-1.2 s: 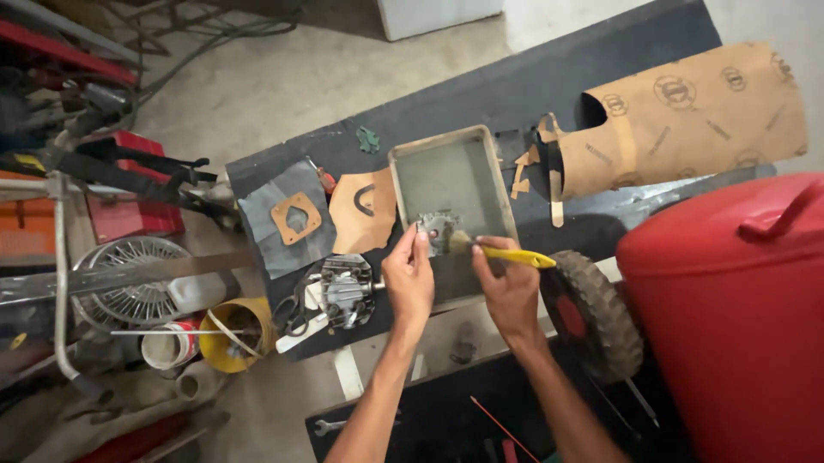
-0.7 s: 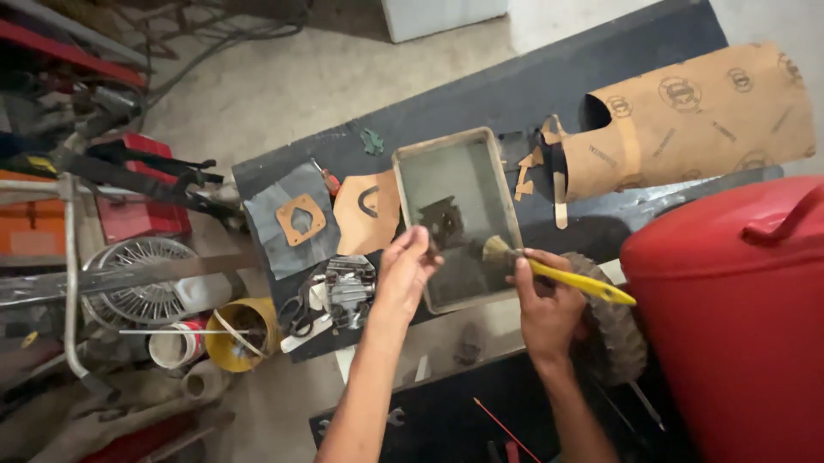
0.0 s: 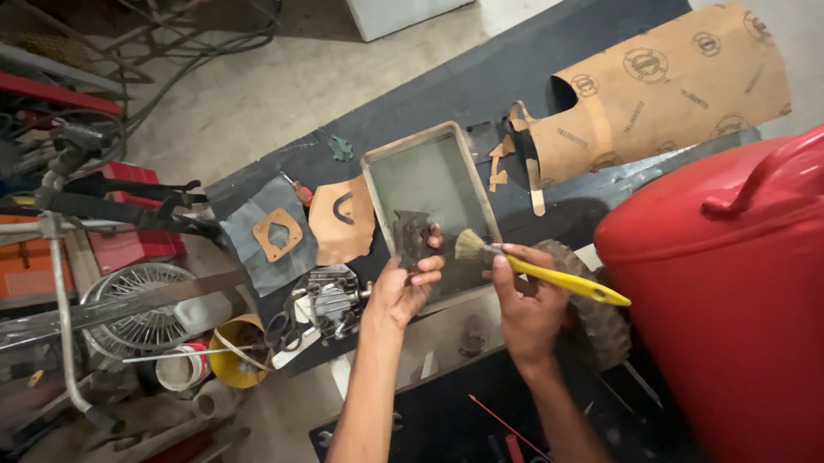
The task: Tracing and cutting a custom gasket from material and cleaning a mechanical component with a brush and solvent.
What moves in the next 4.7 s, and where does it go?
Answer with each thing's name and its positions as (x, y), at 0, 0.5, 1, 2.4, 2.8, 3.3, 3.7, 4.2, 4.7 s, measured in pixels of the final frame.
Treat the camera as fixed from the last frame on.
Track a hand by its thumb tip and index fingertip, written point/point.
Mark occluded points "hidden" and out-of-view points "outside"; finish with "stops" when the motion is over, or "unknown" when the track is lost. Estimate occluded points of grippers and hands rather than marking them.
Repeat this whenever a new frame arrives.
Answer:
square metal valve plate: (412, 239) (424, 238) (432, 241) (420, 245) (417, 242) (413, 241) (384, 272) (395, 271) (395, 276)
yellow-handled paintbrush: (541, 271) (476, 243) (479, 235) (531, 251) (535, 254) (534, 256) (550, 263) stops
left hand: (421, 248)/(432, 229) (407, 241)/(416, 241) (398, 260)/(386, 239) (406, 260)/(403, 241) (407, 251)/(402, 236) (404, 252)/(399, 240) (365, 261)/(414, 251) (392, 262)/(433, 249) (381, 262)/(428, 248)
right hand: (502, 258)/(507, 248) (466, 242)/(449, 247) (462, 238)/(454, 243) (504, 243)/(493, 232) (506, 244)/(499, 232) (504, 249)/(503, 234) (520, 254)/(519, 239) stops

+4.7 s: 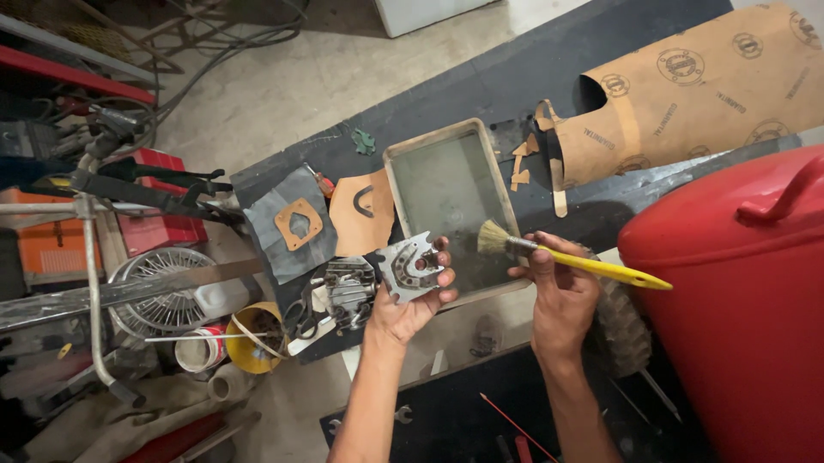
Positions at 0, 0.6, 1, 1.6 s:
square metal valve plate: (411, 268) (407, 229) (435, 230) (442, 236)
yellow-handled paintbrush: (573, 261) (571, 261) (502, 264) (504, 248)
left hand: (397, 253)/(444, 242) (398, 238)/(393, 233) (423, 245)/(419, 232) (434, 255)/(427, 237)
right hand: (543, 249)/(540, 236) (541, 249)/(540, 236) (460, 249)/(466, 241) (475, 229)/(479, 221)

